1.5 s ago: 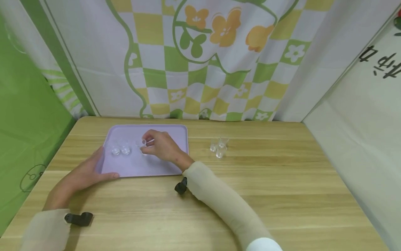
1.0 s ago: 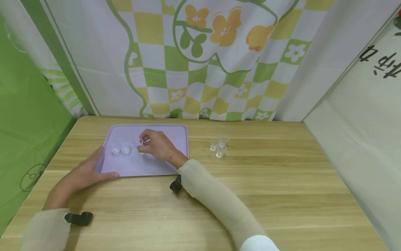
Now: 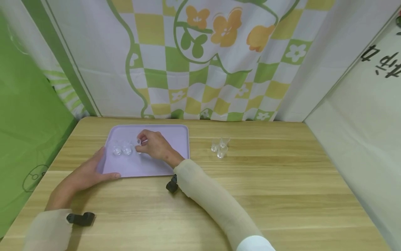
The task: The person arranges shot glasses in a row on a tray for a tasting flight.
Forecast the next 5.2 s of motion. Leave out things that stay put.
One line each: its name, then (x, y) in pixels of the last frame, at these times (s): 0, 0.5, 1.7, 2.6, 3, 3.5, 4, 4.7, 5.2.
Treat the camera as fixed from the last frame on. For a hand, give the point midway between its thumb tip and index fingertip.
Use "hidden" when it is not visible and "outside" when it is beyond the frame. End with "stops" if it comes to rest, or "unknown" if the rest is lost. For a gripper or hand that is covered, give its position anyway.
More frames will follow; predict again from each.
right hand: (140, 144) (141, 144) (140, 142) (158, 137) (168, 135) (187, 136) (209, 137) (226, 141) (226, 146)

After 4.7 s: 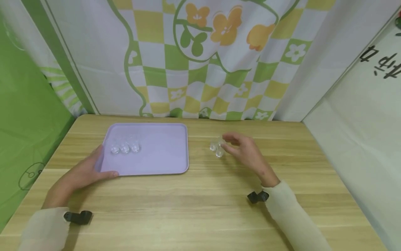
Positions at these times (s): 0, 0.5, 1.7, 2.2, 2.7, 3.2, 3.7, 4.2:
clear shot glass: (219, 152) (219, 152) (221, 151) (220, 151) (220, 151) (217, 151) (210, 149) (198, 147)
right hand: (225, 141) (225, 145) (224, 147) (224, 148) (223, 148) (221, 147) (213, 145) (200, 142)

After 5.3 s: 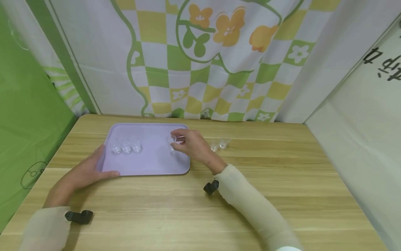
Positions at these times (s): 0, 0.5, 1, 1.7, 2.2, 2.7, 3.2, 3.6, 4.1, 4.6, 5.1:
clear shot glass: (172, 144) (161, 143) (150, 144) (147, 144) stops
right hand: (175, 140) (164, 140) (154, 141) (149, 139) (149, 140) (148, 141) (148, 141) (148, 138) (158, 135) (168, 134) (186, 136)

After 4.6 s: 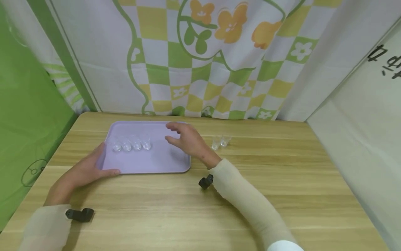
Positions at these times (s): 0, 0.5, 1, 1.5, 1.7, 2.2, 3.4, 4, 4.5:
clear shot glass: (225, 141) (225, 141) (225, 141) (225, 141) (225, 141) (225, 141) (227, 139) (227, 131) (212, 131)
right hand: (169, 132) (187, 134) (212, 128) (226, 131) (229, 134) (230, 137) (230, 136) (230, 128) (215, 127)

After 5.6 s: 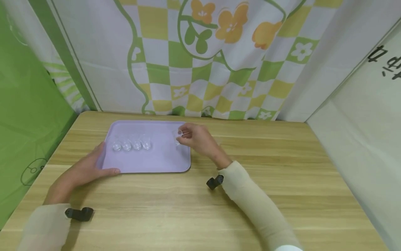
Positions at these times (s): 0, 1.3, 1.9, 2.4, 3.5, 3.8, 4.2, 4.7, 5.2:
clear shot glass: (178, 138) (157, 144) stops
right hand: (181, 136) (160, 141) (160, 142) (159, 141) (172, 137) (182, 135) (198, 132) (213, 134) (219, 138)

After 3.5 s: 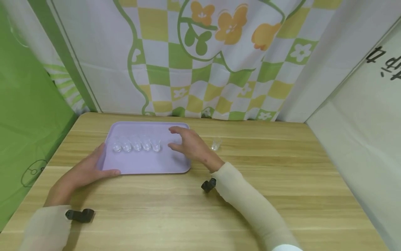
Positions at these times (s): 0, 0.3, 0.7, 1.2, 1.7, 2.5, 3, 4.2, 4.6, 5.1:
clear shot glass: (216, 145) (216, 145) (216, 145) (216, 145) (216, 145) (217, 144) (216, 144) (205, 142) (195, 141) (184, 143)
right hand: (173, 137) (182, 136) (198, 133) (213, 135) (219, 139) (219, 141) (219, 142) (207, 140) (197, 139) (186, 141)

